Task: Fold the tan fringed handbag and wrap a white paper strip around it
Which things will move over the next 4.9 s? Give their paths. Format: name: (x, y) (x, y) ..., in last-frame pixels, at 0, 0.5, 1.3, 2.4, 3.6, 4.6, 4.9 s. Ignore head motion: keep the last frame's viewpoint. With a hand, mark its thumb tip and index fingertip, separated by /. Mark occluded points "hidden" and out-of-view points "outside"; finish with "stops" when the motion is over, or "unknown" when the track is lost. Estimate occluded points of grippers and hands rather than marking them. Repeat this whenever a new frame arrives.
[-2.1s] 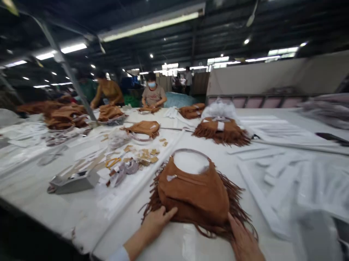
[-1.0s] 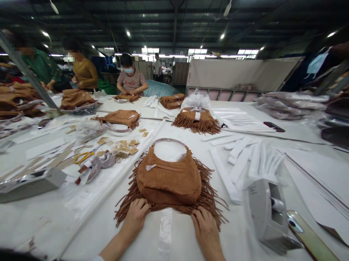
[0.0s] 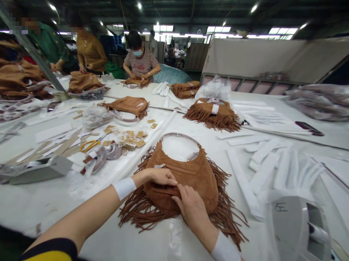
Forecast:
tan fringed handbag: (182, 183) (183, 182) (183, 184) (182, 184) (181, 191) (181, 192) (179, 189)
left hand: (176, 185)/(171, 190) (175, 178)/(172, 182) (179, 174)/(175, 179) (150, 217)/(147, 211) (161, 215)/(176, 204) (177, 230)/(179, 210) unknown
right hand: (175, 198)/(177, 191) (169, 187)/(169, 188) (165, 207)/(168, 201) (167, 201)/(170, 201) (206, 222)/(191, 214) (196, 220)/(185, 217) (196, 218)/(189, 216)

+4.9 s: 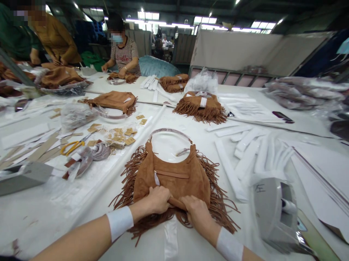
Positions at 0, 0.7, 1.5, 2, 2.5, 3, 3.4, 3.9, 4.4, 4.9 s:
right hand: (189, 207)/(182, 206) (188, 200)/(190, 200) (184, 200)/(185, 195) (176, 229)/(172, 210) (180, 210)/(178, 210) (182, 214)/(177, 213) (180, 219)/(178, 213) (186, 205)/(187, 211) (184, 198)/(187, 205) (182, 193)/(187, 199)

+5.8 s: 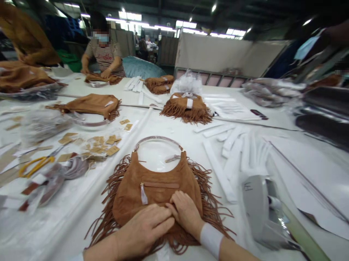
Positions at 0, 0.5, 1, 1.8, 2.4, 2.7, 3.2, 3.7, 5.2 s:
white paper strip: (218, 169) (218, 169) (215, 165) (189, 186) (171, 209) (169, 210) (170, 212) (170, 208) (166, 207)
left hand: (160, 230)/(171, 221) (155, 234)/(173, 213) (157, 227)/(173, 214) (157, 219)/(167, 201) (167, 227)/(163, 230) (168, 225)/(167, 222) (162, 220)/(164, 217) (161, 214)/(162, 213) (160, 208)/(161, 205)
right hand: (172, 204)/(173, 205) (173, 204)/(174, 207) (217, 169)/(219, 166) (205, 190)/(199, 191) (176, 204)/(169, 205) (173, 207)/(168, 212) (189, 206)/(187, 208) (181, 210)/(181, 207) (169, 207)/(170, 204)

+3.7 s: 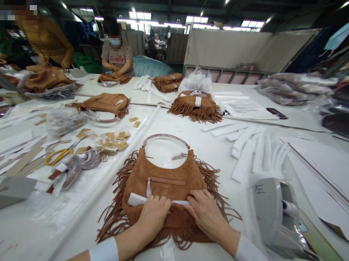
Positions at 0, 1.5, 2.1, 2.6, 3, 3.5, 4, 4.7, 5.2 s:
left hand: (166, 208)/(167, 207) (165, 202)/(166, 200) (163, 211)/(171, 205) (159, 210)/(168, 209) (166, 219)/(169, 212) (166, 218)/(171, 210) (169, 233)/(172, 208) (161, 230)/(171, 206) (159, 229)/(169, 206)
right hand: (185, 205)/(185, 202) (173, 202)/(174, 199) (175, 221)/(174, 210) (175, 240)/(169, 227) (173, 234)/(167, 235) (173, 236)/(167, 234) (174, 247)/(172, 253) (197, 236)/(197, 223) (178, 225)/(169, 211)

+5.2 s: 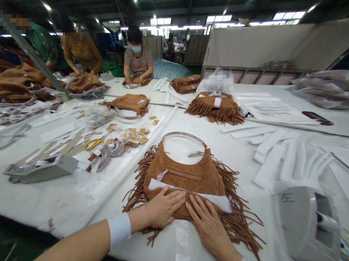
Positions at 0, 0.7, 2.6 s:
right hand: (194, 217)/(186, 203) (192, 222)/(185, 213) unknown

